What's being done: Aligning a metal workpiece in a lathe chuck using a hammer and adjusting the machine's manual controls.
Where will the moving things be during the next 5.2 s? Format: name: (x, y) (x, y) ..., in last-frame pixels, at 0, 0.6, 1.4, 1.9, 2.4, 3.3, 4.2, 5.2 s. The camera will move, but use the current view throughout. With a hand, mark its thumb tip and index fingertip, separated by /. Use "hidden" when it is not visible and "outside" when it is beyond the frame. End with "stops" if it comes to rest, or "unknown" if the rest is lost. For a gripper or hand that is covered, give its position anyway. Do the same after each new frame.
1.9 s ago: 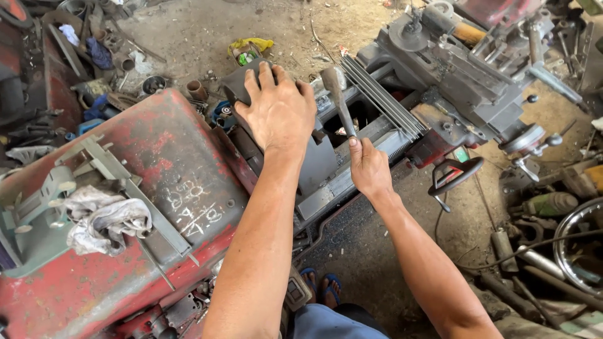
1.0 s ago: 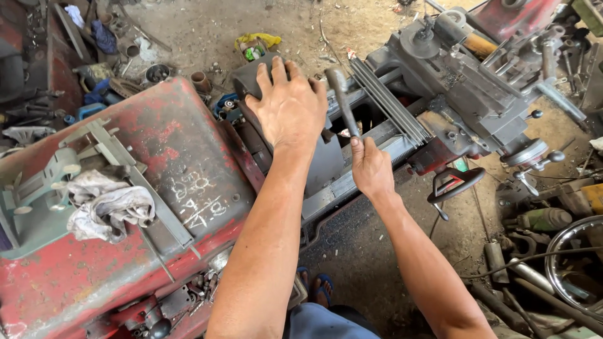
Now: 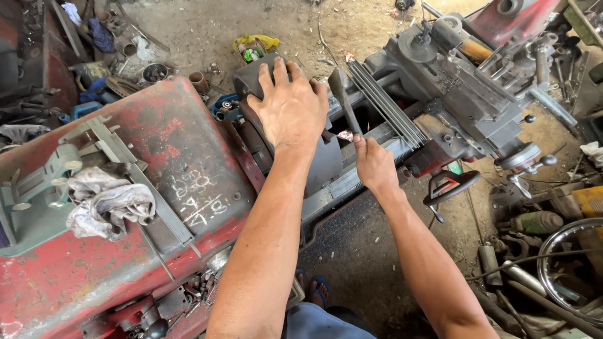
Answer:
metal hammer: (350, 113) (356, 112) (352, 113) (346, 118) (356, 123) (343, 123) (362, 125) (356, 130)
left hand: (313, 83)/(290, 68) (318, 81)/(288, 65) (313, 84)/(291, 68) (312, 83)/(291, 68) (311, 85)/(290, 65) (320, 117)/(319, 101) (335, 138)/(333, 124) (315, 89)/(279, 67)
right hand: (357, 137)/(362, 157) (361, 141)/(365, 157) (357, 138)/(359, 159) (353, 140)/(357, 163) (362, 146)/(364, 168) (350, 143)/(354, 164) (365, 143)/(367, 167) (360, 152)/(359, 167)

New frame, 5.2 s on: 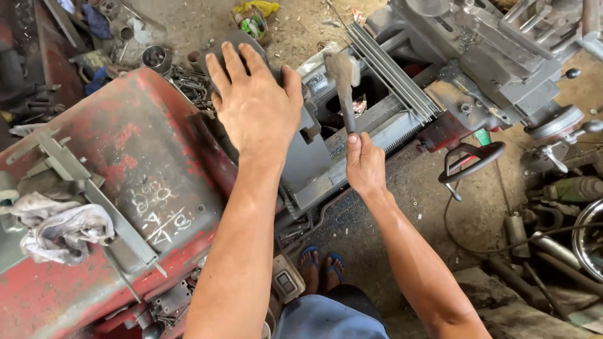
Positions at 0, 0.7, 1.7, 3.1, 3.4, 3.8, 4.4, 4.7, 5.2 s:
metal hammer: (348, 111) (347, 101) (361, 109) (332, 105) (332, 119) (354, 103) (354, 99) (347, 102) (351, 109)
large grey lathe chuck: (268, 113) (270, 109) (258, 90) (261, 106) (266, 108) (268, 111) stops
left hand: (286, 71)/(241, 48) (267, 44)/(246, 54) (319, 114)/(290, 93) (270, 57)/(240, 46) (273, 56)/(246, 47) (266, 55)/(241, 46) (271, 51)/(243, 48) (269, 44)/(242, 45) (272, 42)/(243, 41)
right hand: (352, 138)/(353, 153) (352, 127)/(352, 145) (368, 128)/(365, 151) (344, 129)/(348, 153) (345, 138)/(348, 161) (366, 126)/(354, 152) (361, 122)/(357, 144) (353, 129)/(356, 143) (355, 134)/(357, 149)

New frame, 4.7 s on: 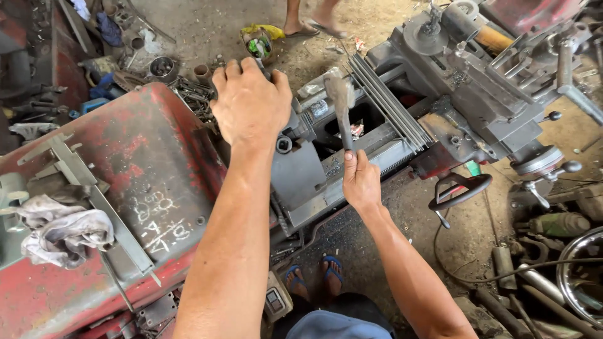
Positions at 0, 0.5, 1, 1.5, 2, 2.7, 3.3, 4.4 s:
metal hammer: (345, 129) (348, 136) (343, 130) (341, 129) (346, 125) (395, 254) (345, 137) (347, 131)
right hand: (349, 155)/(351, 168) (350, 159)/(352, 173) (344, 154)/(344, 167) (343, 156)/(342, 170) (348, 151)/(351, 169) (380, 300)/(416, 249) (349, 168)/(350, 183) (347, 160)/(347, 175)

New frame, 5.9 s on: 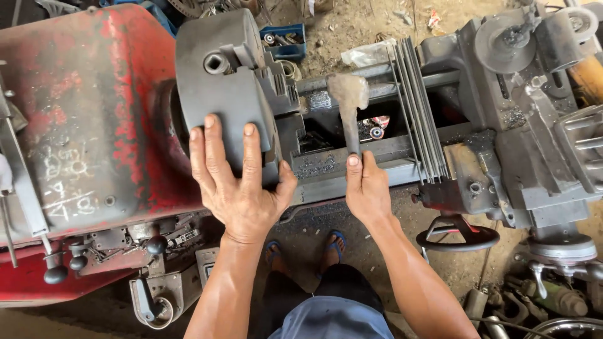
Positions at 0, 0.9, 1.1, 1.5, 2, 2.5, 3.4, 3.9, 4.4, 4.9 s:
metal hammer: (351, 134) (340, 129) (336, 124) (333, 126) (335, 124) (347, 131) (335, 145) (336, 142) (340, 143) (343, 142)
large grey lathe chuck: (231, 96) (216, 115) (217, 112) (216, 112) (223, 111) (233, 110) (234, 123) (231, 119) (230, 123) (233, 126)
left hand: (282, 162)/(250, 129) (275, 161)/(244, 128) (276, 160)/(246, 128) (274, 162)/(246, 130) (281, 170)/(251, 139) (290, 181)/(265, 160) (254, 124)/(222, 95) (259, 62)/(211, 34) (256, 77)/(209, 49) (266, 113)/(217, 86)
right hand: (352, 160)/(353, 173) (334, 155)/(337, 167) (333, 153)/(336, 167) (335, 153)/(337, 168) (339, 150)/(343, 166) (350, 154)/(345, 167) (333, 166)/(331, 186) (327, 165)/(330, 184) (331, 162)/(329, 184) (333, 164)/(332, 185)

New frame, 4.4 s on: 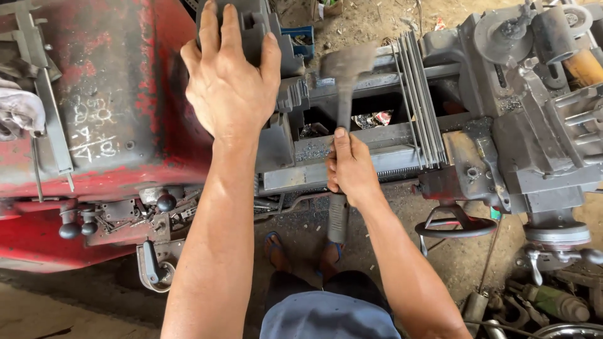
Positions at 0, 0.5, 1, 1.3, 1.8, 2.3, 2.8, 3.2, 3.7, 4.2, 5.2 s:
metal hammer: (344, 115) (347, 115) (343, 113) (346, 117) (342, 115) (341, 115) (339, 123) (337, 123) stops
large grey lathe chuck: (243, 83) (246, 81) (242, 79) (247, 81) (248, 77) (250, 77) (248, 80) (254, 77) stops
left hand: (270, 40)/(229, 10) (277, 72)/(235, 41) (280, 101)/(237, 72) (285, 112)/(243, 84) (286, 115)/(242, 88) (291, 124)/(247, 98) (278, 70)/(234, 32) (274, 39)/(235, 4) (269, 17)/outside stops

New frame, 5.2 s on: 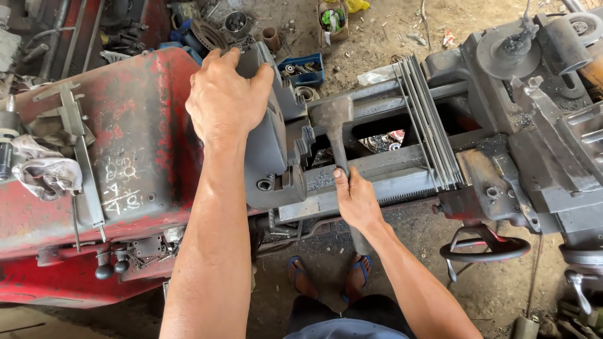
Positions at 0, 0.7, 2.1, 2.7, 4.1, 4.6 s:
metal hammer: (339, 154) (363, 147) (346, 148) (348, 151) (338, 159) (338, 158)
left hand: (265, 70)/(240, 55) (269, 80)/(236, 58) (305, 186)/(262, 175) (306, 206)/(281, 199) (266, 69)/(248, 68) (269, 59)/(249, 53)
right hand: (336, 174)/(339, 187) (351, 163)/(347, 181) (344, 168)/(339, 187) (341, 170)/(345, 188) (336, 175)/(341, 187) (335, 176)/(341, 187)

